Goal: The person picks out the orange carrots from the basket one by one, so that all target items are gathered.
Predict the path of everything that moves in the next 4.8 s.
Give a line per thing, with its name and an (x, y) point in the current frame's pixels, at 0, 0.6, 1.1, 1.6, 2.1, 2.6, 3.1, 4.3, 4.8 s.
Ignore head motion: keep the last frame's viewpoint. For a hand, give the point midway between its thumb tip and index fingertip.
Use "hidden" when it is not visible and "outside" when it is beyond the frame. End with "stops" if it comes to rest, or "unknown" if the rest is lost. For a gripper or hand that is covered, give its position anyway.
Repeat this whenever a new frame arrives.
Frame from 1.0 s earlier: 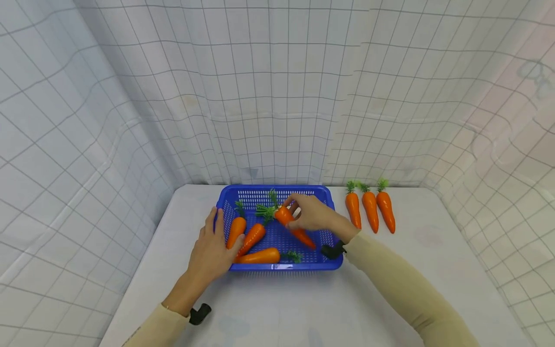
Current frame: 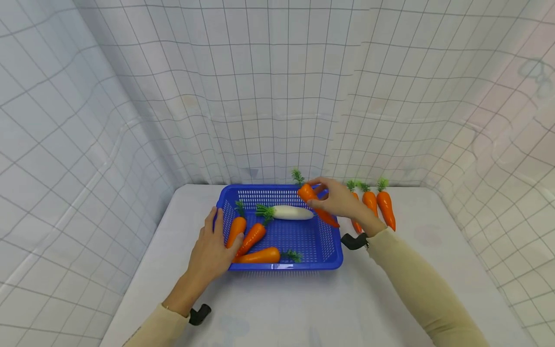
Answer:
orange toy carrot: (317, 205) (345, 200) (372, 200) (391, 203) (402, 207) (406, 210) (404, 211) stops
right hand: (298, 194) (327, 187) (352, 188) (375, 191) (389, 195) (394, 200) (393, 202) (393, 202) (392, 197)

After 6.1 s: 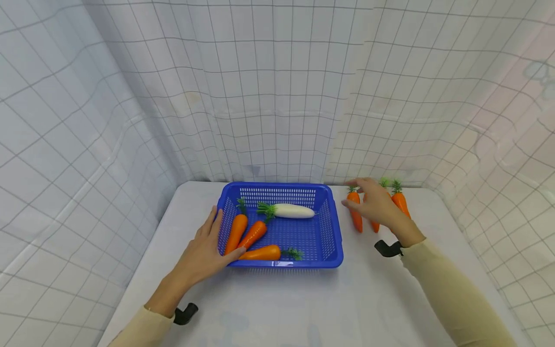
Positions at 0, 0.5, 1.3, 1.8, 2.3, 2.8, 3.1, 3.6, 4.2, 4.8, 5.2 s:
orange toy carrot: (260, 254) (260, 254) (260, 254) (260, 254) (261, 253) (262, 247) (270, 240) (297, 220) (333, 200) (356, 199) (367, 206)
right hand: (335, 193) (298, 207) (262, 235) (259, 251) (262, 252) (263, 241) (268, 231) (301, 208) (340, 186) (363, 178) (370, 184)

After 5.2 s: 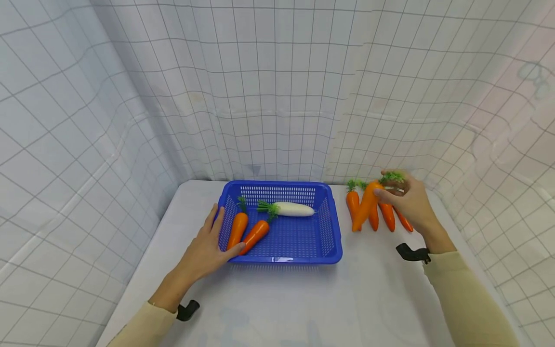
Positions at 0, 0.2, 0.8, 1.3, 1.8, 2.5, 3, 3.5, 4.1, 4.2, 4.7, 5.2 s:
orange toy carrot: (366, 204) (369, 214) (378, 231) (375, 237) (374, 241) (374, 245) (375, 245) (376, 246) (375, 232) stops
right hand: (369, 182) (374, 187) (368, 208) (365, 214) (363, 220) (360, 224) (361, 226) (363, 223) (348, 211) (341, 208) (293, 209) (261, 221)

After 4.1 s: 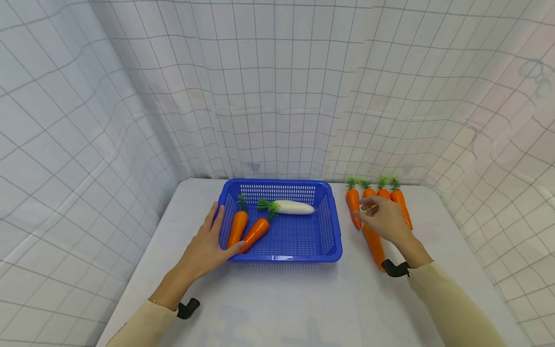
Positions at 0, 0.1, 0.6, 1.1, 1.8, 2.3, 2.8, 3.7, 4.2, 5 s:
orange toy carrot: (255, 234) (255, 234) (255, 234) (255, 234) (253, 233) (253, 231) (253, 228) (257, 221) (265, 217) (284, 210)
right hand: (348, 209) (341, 207) (293, 208) (261, 220) (250, 225) (248, 220) (247, 215) (252, 205) (259, 200) (275, 189)

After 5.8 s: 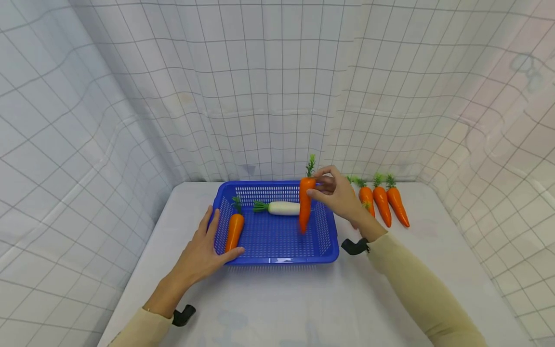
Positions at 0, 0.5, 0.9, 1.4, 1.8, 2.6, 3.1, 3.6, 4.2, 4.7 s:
orange toy carrot: (305, 203) (324, 201) (340, 201) (362, 209) (374, 217) (387, 231) (388, 239) stops
right hand: (303, 185) (320, 181) (335, 181) (353, 189) (363, 197) (374, 210) (374, 219) (374, 223) (363, 211) (312, 201)

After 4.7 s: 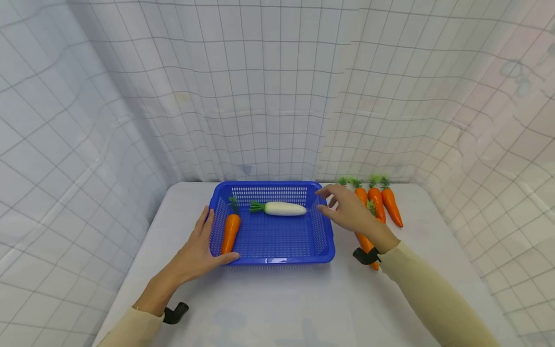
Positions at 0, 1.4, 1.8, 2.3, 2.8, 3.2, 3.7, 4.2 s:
orange toy carrot: (231, 233) (231, 233) (228, 231) (227, 232) (235, 227) (248, 220) (276, 210) (332, 209)
right hand: (309, 202) (223, 221) (220, 219) (219, 216) (224, 208) (236, 199) (259, 190) (311, 188)

